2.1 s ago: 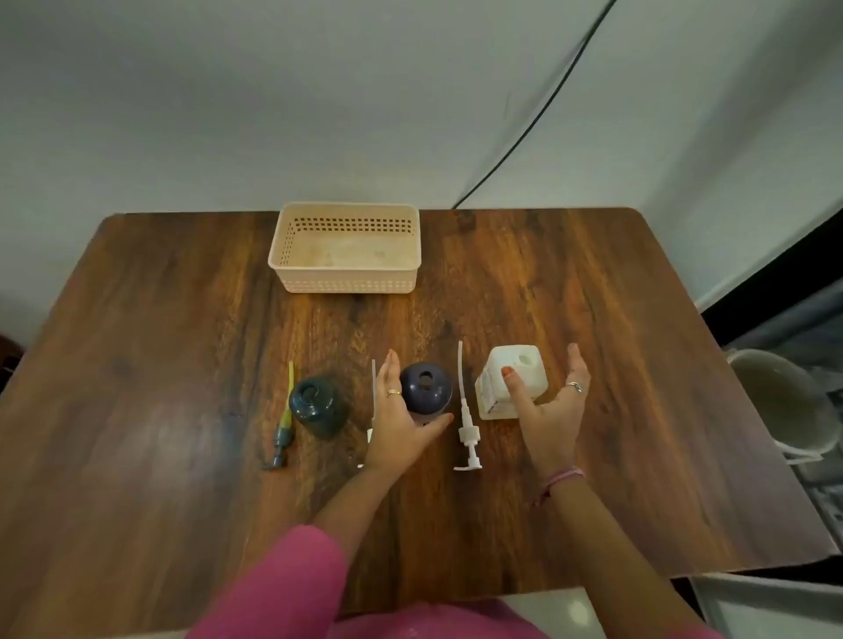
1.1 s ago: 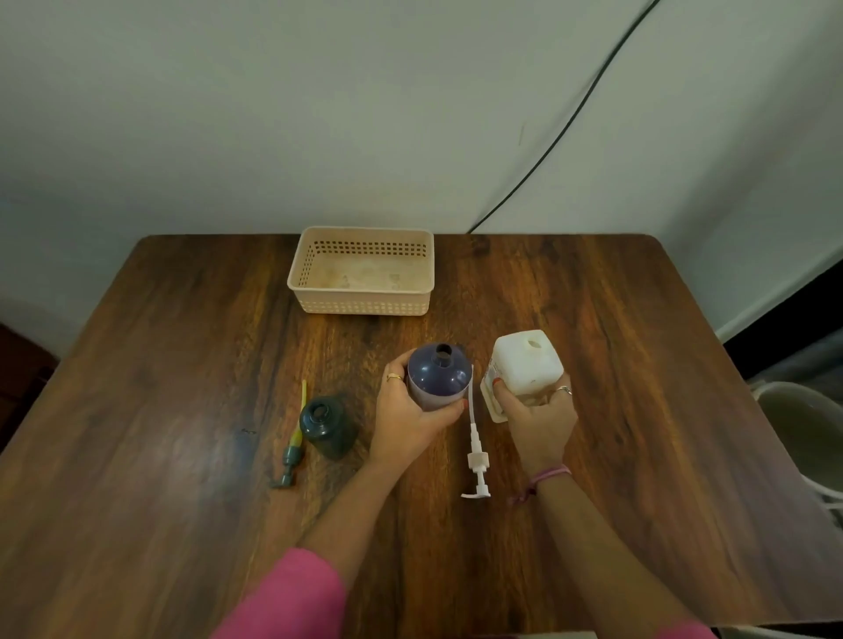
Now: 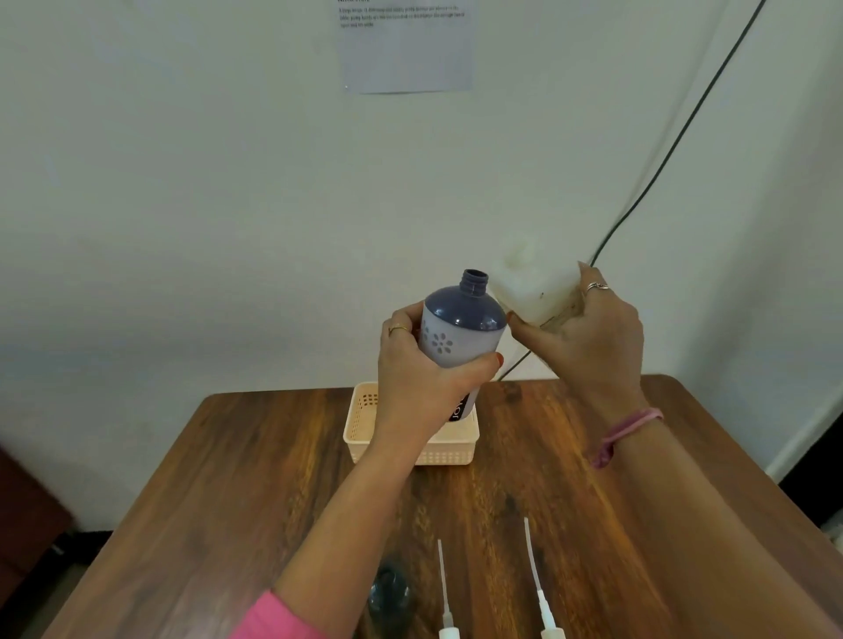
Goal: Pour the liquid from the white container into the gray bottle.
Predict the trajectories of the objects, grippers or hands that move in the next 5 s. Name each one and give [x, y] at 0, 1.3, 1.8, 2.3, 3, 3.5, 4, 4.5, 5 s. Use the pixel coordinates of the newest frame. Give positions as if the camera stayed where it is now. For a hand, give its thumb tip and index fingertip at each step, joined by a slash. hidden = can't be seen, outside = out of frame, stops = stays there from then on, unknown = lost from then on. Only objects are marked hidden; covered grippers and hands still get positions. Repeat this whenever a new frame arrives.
gray bottle with dark blue top: [457, 343] [415, 330] [415, 328] [415, 328] stops
white square container: [540, 290] [498, 253] [495, 249] stops
left hand: [501, 358]/[438, 302] [461, 342]/[393, 289] [461, 342]/[391, 288] [460, 342]/[394, 288] [461, 346]/[394, 290] stops
right hand: [508, 312]/[554, 268] [494, 294]/[512, 210] [495, 289]/[513, 206] [496, 284]/[514, 202] [499, 285]/[515, 202] [500, 285]/[515, 201] [497, 286]/[511, 200] stops

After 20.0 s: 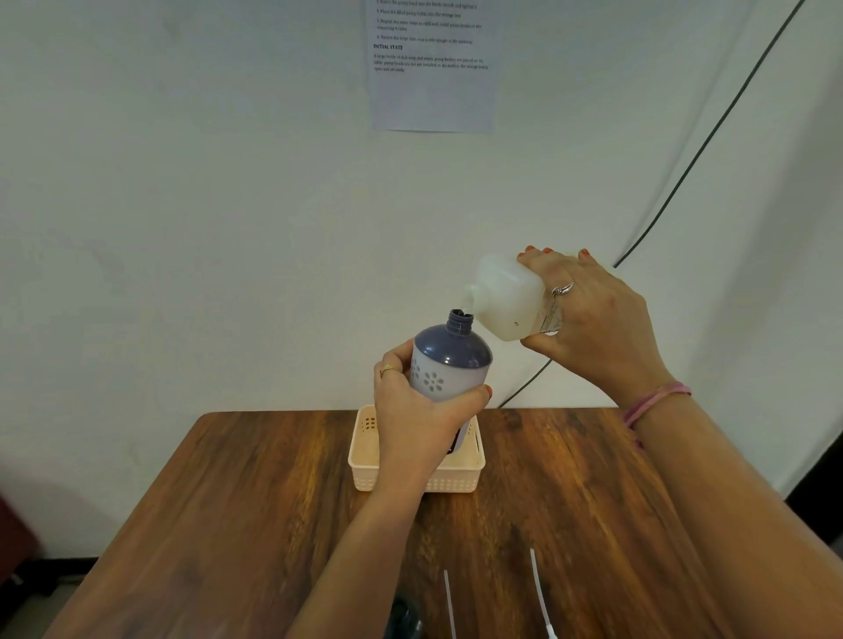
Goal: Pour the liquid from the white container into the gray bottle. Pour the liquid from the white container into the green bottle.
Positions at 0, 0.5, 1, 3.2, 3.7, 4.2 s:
gray bottle with dark blue top: [449, 379] [465, 387] [504, 431] [526, 606] stops
white square container: [523, 296] [531, 312] [578, 367] hidden hidden [611, 566]
translucent green bottle: [406, 619] [406, 619] [406, 619] [406, 619] [397, 635] [414, 589]
left hand: [493, 393]/[431, 343] [506, 400]/[442, 350] [533, 444]/[473, 393] outside outside/[375, 620] [446, 614]/[396, 570]
right hand: [522, 329]/[528, 259] [529, 346]/[540, 276] [559, 388]/[588, 347] unknown

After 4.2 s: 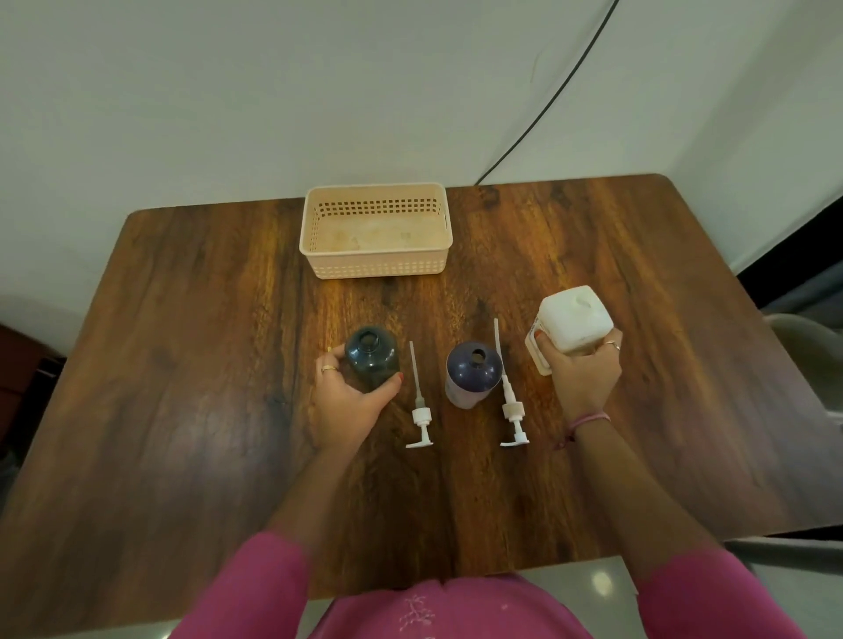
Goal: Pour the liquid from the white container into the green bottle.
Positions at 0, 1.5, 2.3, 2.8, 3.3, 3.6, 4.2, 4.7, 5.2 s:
white square container: [569, 327] outside outside outside outside outside outside stops
translucent green bottle: [371, 358] outside outside outside outside outside outside stops
left hand: [403, 375]/[353, 344] [420, 3]/outside outside [416, 1]/outside outside [421, 0]/outside [417, 11]/outside [417, 15]/outside [415, 18]/outside
right hand: [538, 314]/[585, 298] outside outside outside outside outside outside outside outside

